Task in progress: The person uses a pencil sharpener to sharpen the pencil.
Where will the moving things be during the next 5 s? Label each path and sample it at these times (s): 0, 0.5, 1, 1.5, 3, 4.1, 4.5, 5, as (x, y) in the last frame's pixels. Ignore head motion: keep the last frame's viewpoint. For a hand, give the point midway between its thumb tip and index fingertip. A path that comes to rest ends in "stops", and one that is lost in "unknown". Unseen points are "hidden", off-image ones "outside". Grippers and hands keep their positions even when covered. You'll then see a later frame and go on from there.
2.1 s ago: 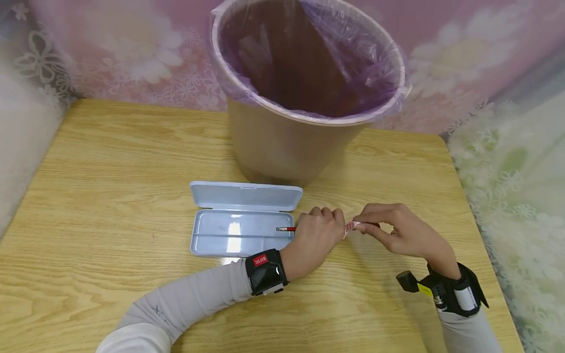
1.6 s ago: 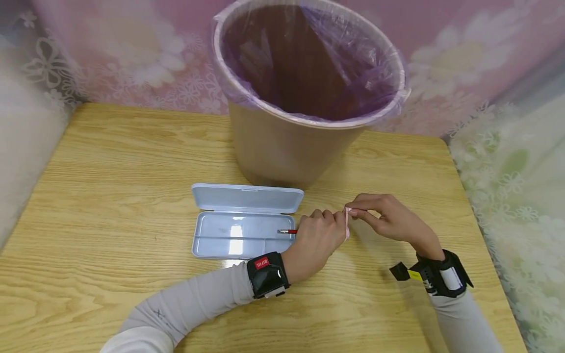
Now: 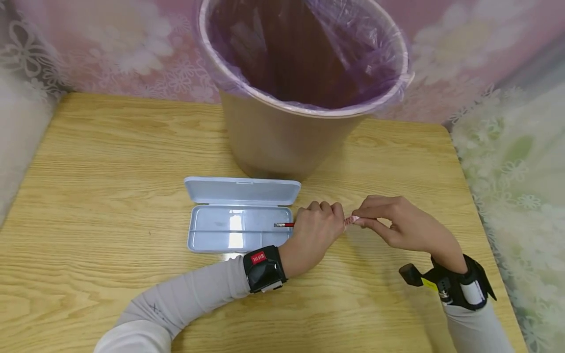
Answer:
right hand: (357, 223) (349, 206) (346, 239) (356, 255) (346, 227) (357, 215) (353, 209) (346, 211)

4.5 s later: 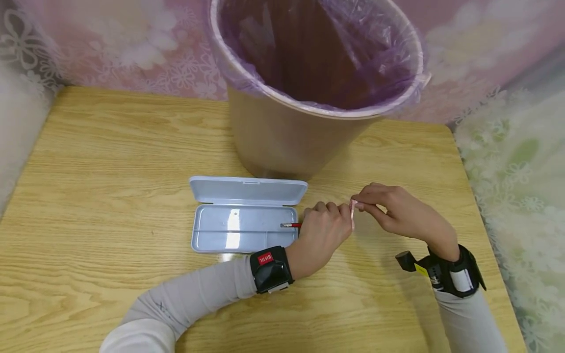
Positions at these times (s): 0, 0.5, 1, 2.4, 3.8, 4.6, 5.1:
right hand: (360, 209) (352, 211) (357, 254) (351, 238) (352, 212) (359, 256) (367, 248)

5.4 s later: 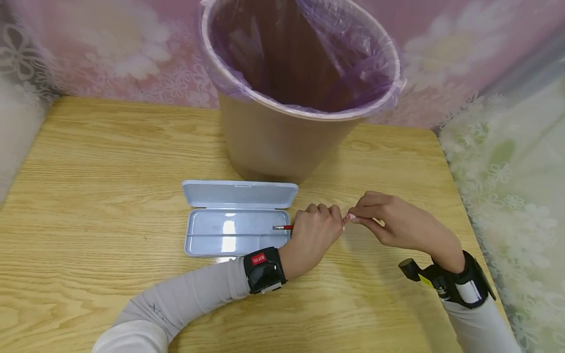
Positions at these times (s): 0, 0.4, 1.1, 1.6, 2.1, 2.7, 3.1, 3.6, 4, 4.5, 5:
right hand: (354, 222) (347, 207) (345, 249) (354, 246) (356, 221) (345, 208) (345, 235) (350, 252) (355, 246) (355, 221) (350, 209)

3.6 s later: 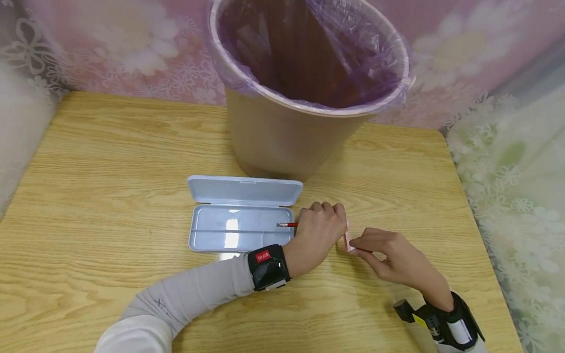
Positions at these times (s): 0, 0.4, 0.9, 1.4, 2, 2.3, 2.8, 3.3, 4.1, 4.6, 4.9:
right hand: (354, 251) (360, 245) (360, 220) (355, 208) (347, 243) (355, 249) (362, 220) (347, 208) (348, 249) (354, 252) (362, 240)

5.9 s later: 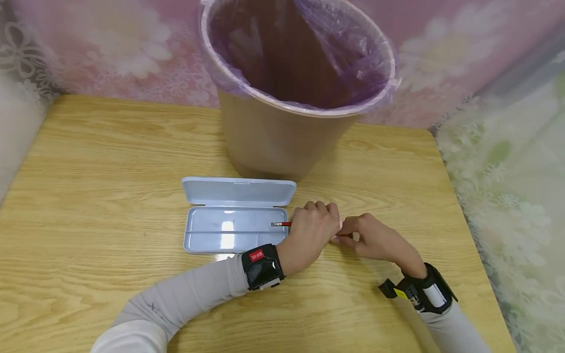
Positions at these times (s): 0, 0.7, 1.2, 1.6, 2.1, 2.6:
left hand: (332, 216) (329, 215) (336, 217) (333, 216) (334, 217) (334, 230)
right hand: (340, 240) (352, 246) (354, 217) (342, 211) (342, 238) (335, 219)

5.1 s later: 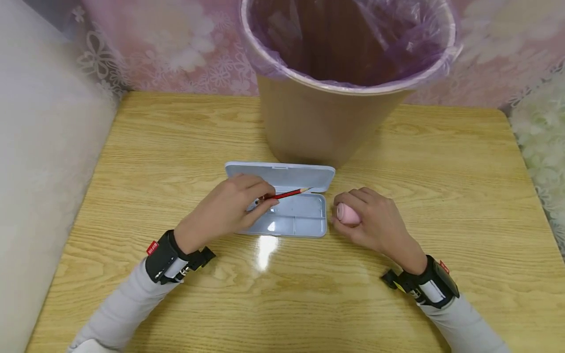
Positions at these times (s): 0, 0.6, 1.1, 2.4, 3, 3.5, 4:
red pencil: (284, 195) (272, 204) (274, 206) (253, 203) (237, 194) stops
pink hand-crank pencil sharpener: (350, 214) (349, 213) (349, 213) (357, 214) (356, 212) (362, 201) (330, 216)
light blue pencil case: (280, 200) (280, 200) (280, 200) (259, 196) (241, 186) stops
left hand: (279, 204) (265, 207) (267, 207) (229, 231) (220, 219) (270, 219) (318, 212)
right hand: (339, 212) (339, 212) (339, 211) (300, 234) (330, 205) (350, 220) (341, 230)

